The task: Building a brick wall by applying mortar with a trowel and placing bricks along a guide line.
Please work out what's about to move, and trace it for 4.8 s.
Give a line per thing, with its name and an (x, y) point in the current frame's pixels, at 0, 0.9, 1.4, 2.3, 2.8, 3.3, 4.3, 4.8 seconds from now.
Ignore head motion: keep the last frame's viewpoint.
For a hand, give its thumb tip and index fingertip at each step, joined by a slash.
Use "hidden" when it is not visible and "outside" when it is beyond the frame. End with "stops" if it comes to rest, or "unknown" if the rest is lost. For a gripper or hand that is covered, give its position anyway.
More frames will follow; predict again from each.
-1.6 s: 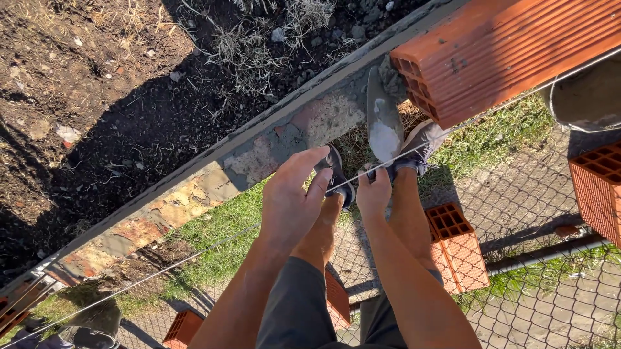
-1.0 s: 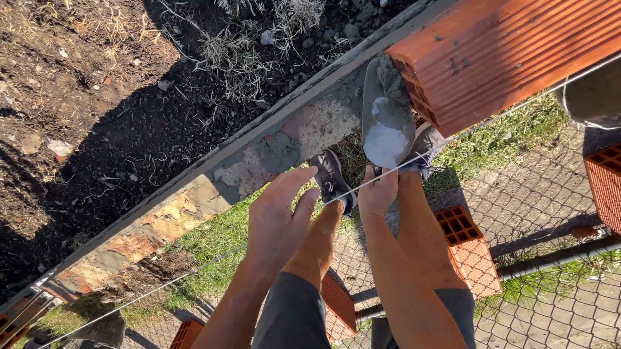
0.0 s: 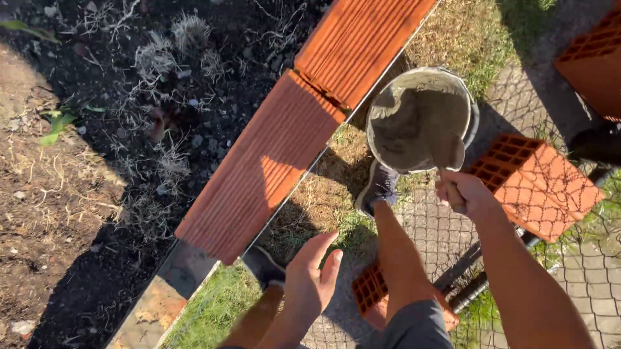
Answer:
metal bricklaying trowel: (447, 155) (429, 149) (430, 104) (455, 132) (428, 148) (421, 170) outside outside
dark mortar bucket: (420, 120) (425, 121) (430, 116) (434, 118) (433, 113) (433, 110) (398, 135) (398, 135)
left hand: (337, 246)/(335, 226) (378, 119)/(378, 106) (378, 126)/(381, 112) (384, 137)/(386, 117) (384, 135)/(384, 115) (378, 130)/(380, 115) (254, 264)/(243, 228) (270, 214)/(235, 197)
right hand: (442, 169)/(437, 172) (444, 177)/(447, 167) (425, 152)/(431, 151) (513, 145)/(502, 136) (471, 142)/(465, 135) (449, 187)/(451, 179) outside outside

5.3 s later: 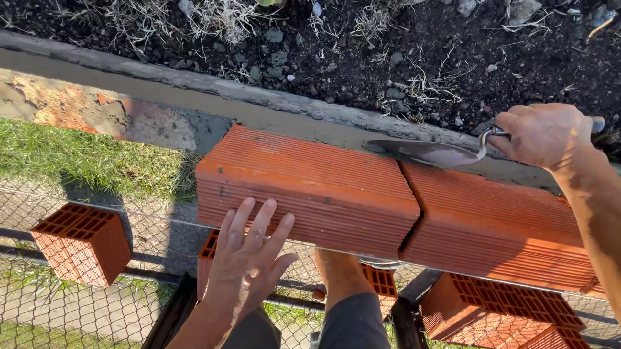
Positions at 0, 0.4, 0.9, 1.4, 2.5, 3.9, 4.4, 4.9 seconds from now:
metal bricklaying trowel: (451, 155) (445, 158) (437, 168) (439, 177) (430, 173) (436, 184) (407, 321) outside
left hand: (299, 256)/(291, 217) (298, 257)/(290, 216) (290, 255)/(290, 219) (291, 256)/(290, 220) (291, 255)/(290, 220) (289, 255)/(291, 219) (278, 260)/(289, 218) (90, 299)/(99, 271)
right hand: (490, 141)/(511, 132) (482, 142)/(503, 137) (499, 153)/(502, 153) (501, 169)/(509, 167) (495, 162)/(496, 163) (516, 180)/(518, 172) unknown

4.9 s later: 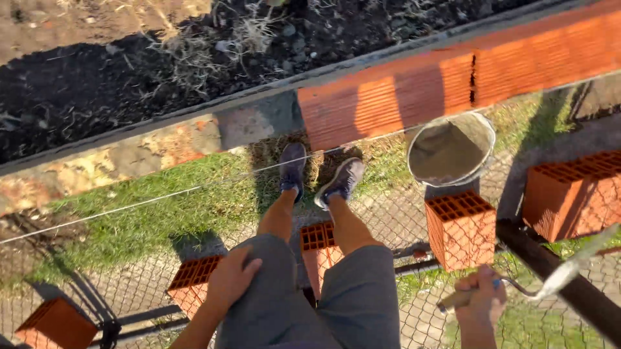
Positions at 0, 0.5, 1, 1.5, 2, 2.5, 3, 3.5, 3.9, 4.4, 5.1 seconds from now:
metal bricklaying trowel: (558, 278) (470, 246) (495, 263) (477, 267) (449, 187) (414, 197) (423, 192) (410, 198) (402, 175) (380, 167) (487, 217)
left hand: (261, 265)/(255, 250) (272, 268)/(270, 255) (329, 130)/(369, 104) (324, 126)/(360, 106) (327, 123)/(356, 98) (322, 130)/(353, 95) (317, 127)/(341, 92) (309, 132)/(335, 96) (305, 133)/(334, 98) (311, 138)/(337, 95) (361, 167)/(377, 139)
right hand: (480, 266)/(478, 274) (429, 245)/(429, 256) (483, 245)/(475, 264) (442, 244)/(424, 251) (378, 182)/(370, 179) (342, 161)/(334, 163) (347, 154)/(338, 156) (339, 150)/(327, 156) (345, 145)/(333, 145) (350, 136)/(342, 136) (452, 219)/(439, 223)

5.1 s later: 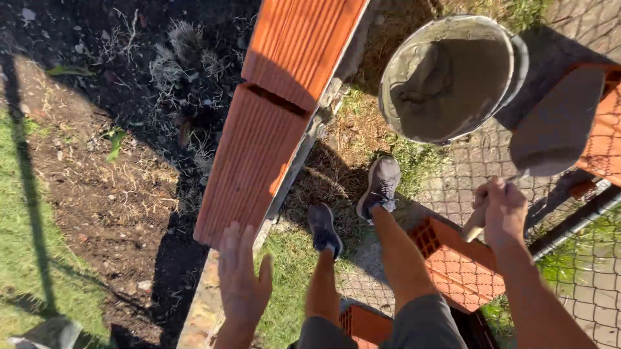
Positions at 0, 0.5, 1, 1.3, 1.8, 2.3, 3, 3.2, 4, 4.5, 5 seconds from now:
metal bricklaying trowel: (548, 141) (371, 149) (315, 147) (275, 203) (258, 261) (482, 241) (345, 163) (337, 156) (325, 150) (321, 151) (336, 146)
left hand: (263, 255)/(245, 228) (228, 239)/(245, 198) (224, 236)/(241, 190) (212, 227)/(236, 204) (222, 241)/(233, 198) (224, 237)/(235, 197) (227, 243)/(234, 201) (227, 240)/(233, 200) (213, 223)/(239, 199) (218, 225)/(239, 198) (218, 228)/(238, 198)
right hand: (491, 181)/(474, 198) (384, 191)/(373, 200) (331, 174)/(320, 183) (287, 218)/(284, 226) (269, 288)/(266, 300) (455, 273)/(442, 274) (332, 188)/(330, 193) (324, 180)/(321, 186) (314, 172)/(311, 182) (311, 177)/(309, 187) (336, 186)/(328, 187)

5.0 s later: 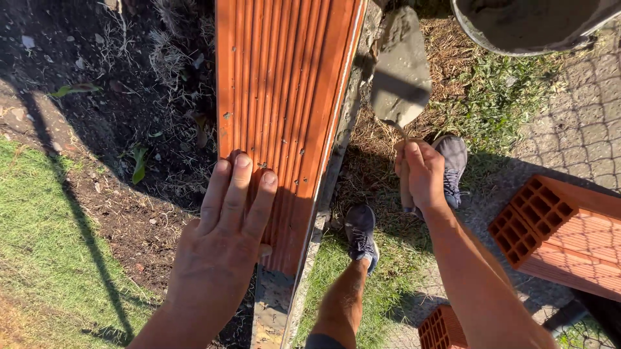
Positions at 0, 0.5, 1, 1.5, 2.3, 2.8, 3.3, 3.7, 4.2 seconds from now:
metal bricklaying trowel: (401, 82) outside outside outside outside hidden outside outside outside
dark mortar bucket: (532, 19) (532, 19) outside outside outside outside outside outside outside
left hand: (249, 230)/(268, 177) (263, 242)/(265, 184) (273, 242)/(261, 196) (268, 240)/(268, 167) outside outside outside outside outside
right hand: (412, 143)/(398, 149) (600, 70)/(606, 65) outside (607, 95)/outside outside outside outside outside outside

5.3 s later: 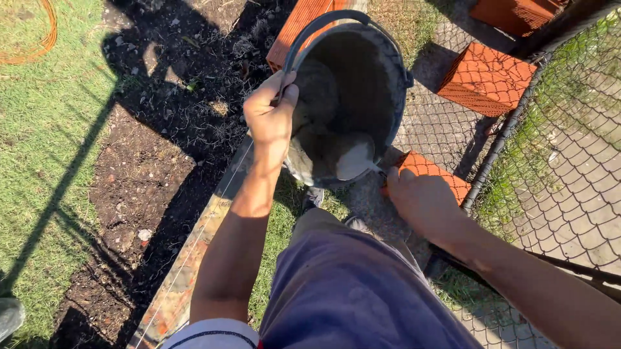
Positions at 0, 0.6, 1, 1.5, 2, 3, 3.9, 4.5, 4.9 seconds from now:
metal bricklaying trowel: (353, 160) (334, 130) (338, 123) (333, 50) (321, 79) (368, 127) (299, 136) (309, 43) (369, 66)
dark mortar bucket: (342, 105) (337, 99) (319, 76) (301, 48) (274, 28) (382, 60) (302, 33) (278, 14) (318, 36)
left hand: (298, 86)/(296, 75) (281, 86)/(276, 76) (269, 62)/(264, 47) (259, 34)/(255, 18) (249, 8)/outside (387, 42)/(393, 22) (299, 39)/(309, 25) (213, 35)/(208, 29) (283, 37)/(279, 27)
right hand: (406, 193)/(399, 173) (373, 181)/(366, 152) (372, 169)/(368, 148) (348, 110)/(355, 92) (335, 124)/(342, 123) (400, 154)/(389, 143) (329, 144)/(322, 132) (354, 72)/(358, 77) (409, 112)/(410, 111)

